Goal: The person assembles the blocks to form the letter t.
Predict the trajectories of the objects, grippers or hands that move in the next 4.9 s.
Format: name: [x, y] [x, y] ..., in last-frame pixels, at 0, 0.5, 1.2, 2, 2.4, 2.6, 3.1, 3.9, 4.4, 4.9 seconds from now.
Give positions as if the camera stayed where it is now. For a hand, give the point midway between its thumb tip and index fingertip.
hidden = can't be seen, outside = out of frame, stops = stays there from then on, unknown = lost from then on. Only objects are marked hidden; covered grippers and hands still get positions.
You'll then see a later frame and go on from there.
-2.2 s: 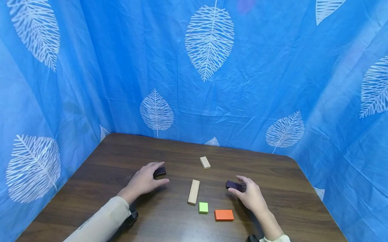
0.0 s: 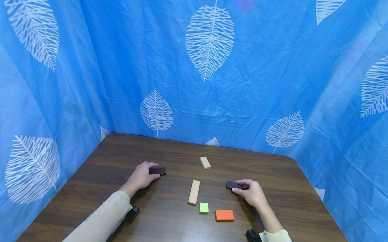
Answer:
dark purple rectangular block: [158, 171] [158, 171] [159, 171] [166, 165] [173, 165] [175, 166] [179, 168] [185, 173] [188, 174] [190, 175]
left hand: [159, 171] [159, 172] [159, 171] [167, 165] [173, 166] [176, 166] [180, 168] [186, 172] [189, 174] [191, 176]

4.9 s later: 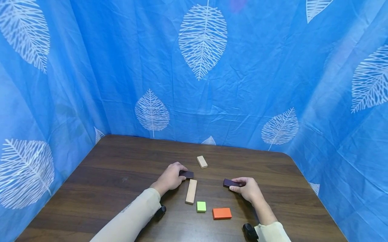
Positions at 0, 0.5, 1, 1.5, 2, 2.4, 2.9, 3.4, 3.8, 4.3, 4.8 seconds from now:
left hand: [188, 175] [188, 176] [188, 176] [189, 176] [189, 175] [189, 176] [191, 182] [192, 187] [193, 194] stops

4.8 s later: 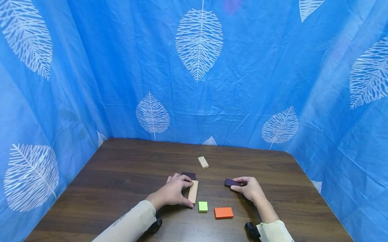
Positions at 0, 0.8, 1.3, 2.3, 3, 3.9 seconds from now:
left hand: [195, 196] [196, 196] [197, 194] [190, 176] [189, 175] [194, 178]

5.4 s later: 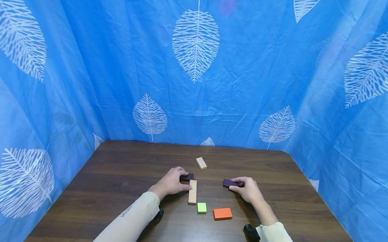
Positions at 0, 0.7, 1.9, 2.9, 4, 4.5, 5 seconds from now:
dark purple rectangular block: [231, 184] [228, 181] [215, 177] [204, 175] [201, 177] stops
right hand: [233, 186] [229, 183] [216, 179] [205, 176] [201, 179] stops

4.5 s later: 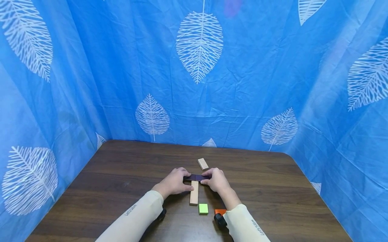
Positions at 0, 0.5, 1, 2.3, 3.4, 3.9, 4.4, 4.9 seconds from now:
right hand: [202, 180] [202, 179] [202, 180] [203, 180] [203, 198] [203, 209] [204, 212] [204, 215]

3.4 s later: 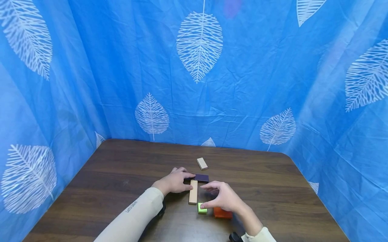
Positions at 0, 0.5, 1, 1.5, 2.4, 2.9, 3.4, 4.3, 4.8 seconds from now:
lime green square block: [202, 208] [202, 208] [202, 208] [202, 209] [198, 211] [197, 209] [195, 209] stops
right hand: [202, 197] [202, 208] [203, 210] [203, 214] [199, 215] [198, 214] [196, 214] [194, 215] [192, 216]

